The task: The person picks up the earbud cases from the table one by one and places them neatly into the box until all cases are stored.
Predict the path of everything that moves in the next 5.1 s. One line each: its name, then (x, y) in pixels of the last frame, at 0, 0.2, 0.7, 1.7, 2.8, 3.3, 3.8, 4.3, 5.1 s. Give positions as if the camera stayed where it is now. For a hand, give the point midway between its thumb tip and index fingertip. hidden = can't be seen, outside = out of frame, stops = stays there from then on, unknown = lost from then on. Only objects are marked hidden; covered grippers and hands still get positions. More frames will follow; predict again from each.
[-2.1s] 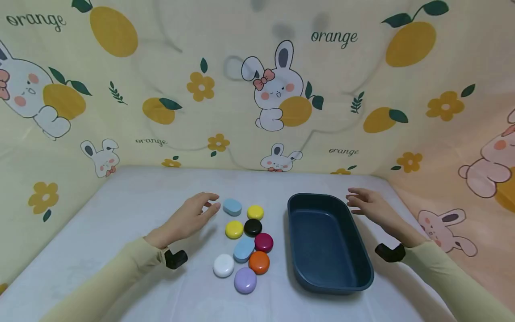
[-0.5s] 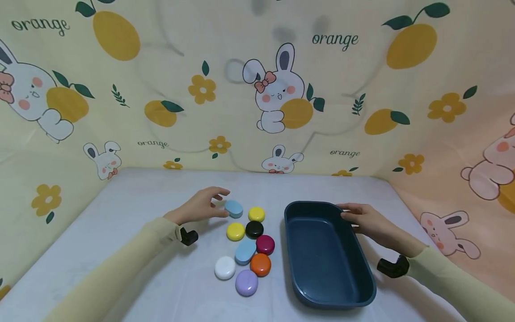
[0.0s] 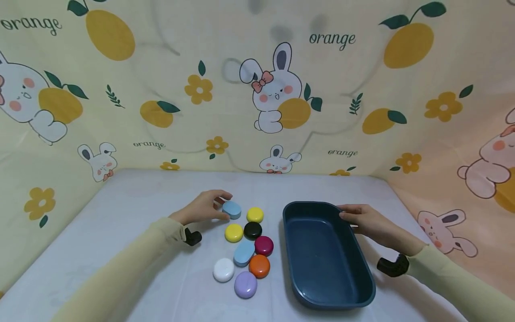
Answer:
light blue earbud case: (232, 209) (232, 210) (231, 212) (300, 215) (298, 222) stops
left hand: (236, 207) (237, 209) (237, 212) (305, 217) (256, 213) (235, 222) (246, 213) (254, 210) (258, 209)
right hand: (341, 211) (341, 211) (341, 213) (342, 213) (349, 218) stops

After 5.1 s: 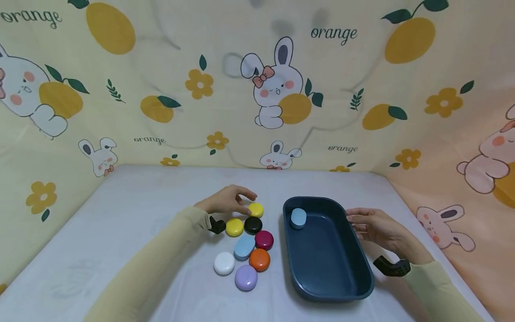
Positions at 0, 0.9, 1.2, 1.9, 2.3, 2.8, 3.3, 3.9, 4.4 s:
yellow earbud case: (256, 210) (256, 210) (255, 210) (254, 205) (253, 199) (260, 201) (288, 206) (309, 216) (312, 225)
left hand: (259, 205) (260, 209) (260, 210) (261, 205) (260, 201) (266, 201) (295, 207) (315, 217) (320, 214)

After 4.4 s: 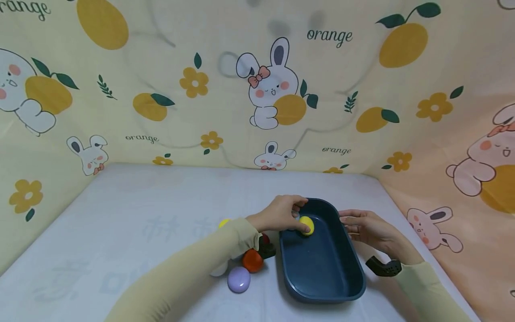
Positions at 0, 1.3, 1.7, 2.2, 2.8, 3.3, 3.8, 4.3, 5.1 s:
yellow earbud case: (306, 225) (324, 238) stops
left hand: (313, 215) (237, 214) (221, 237) (225, 249) (229, 256) (228, 258) stops

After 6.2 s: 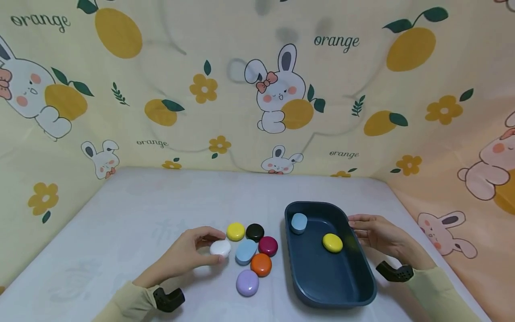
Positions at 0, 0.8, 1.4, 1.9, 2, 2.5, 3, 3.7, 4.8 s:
white earbud case: (220, 249) (289, 217) (309, 229) (310, 231) (310, 231) (301, 243) stops
left hand: (231, 247) (300, 218) (318, 228) (320, 229) (320, 229) (306, 212) (253, 201) (231, 214) (236, 225)

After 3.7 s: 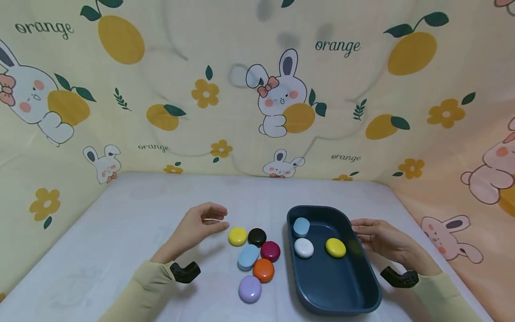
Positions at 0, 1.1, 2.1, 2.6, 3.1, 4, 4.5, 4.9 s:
left hand: (233, 218) (237, 230) (245, 234) (246, 236) (246, 236) (245, 232) stops

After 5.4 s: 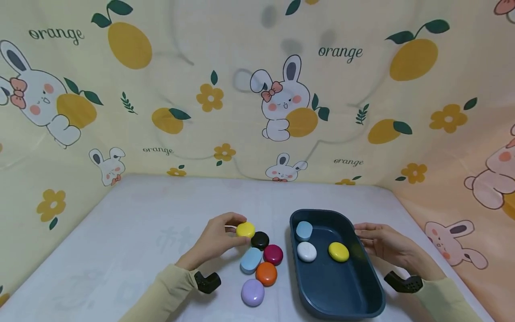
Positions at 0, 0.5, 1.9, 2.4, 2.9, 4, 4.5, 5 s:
yellow earbud case: (245, 230) (293, 229) (324, 224) (324, 234) stops
left hand: (254, 229) (301, 229) (332, 223) (316, 207) (270, 220) (252, 242) (255, 253) (257, 260)

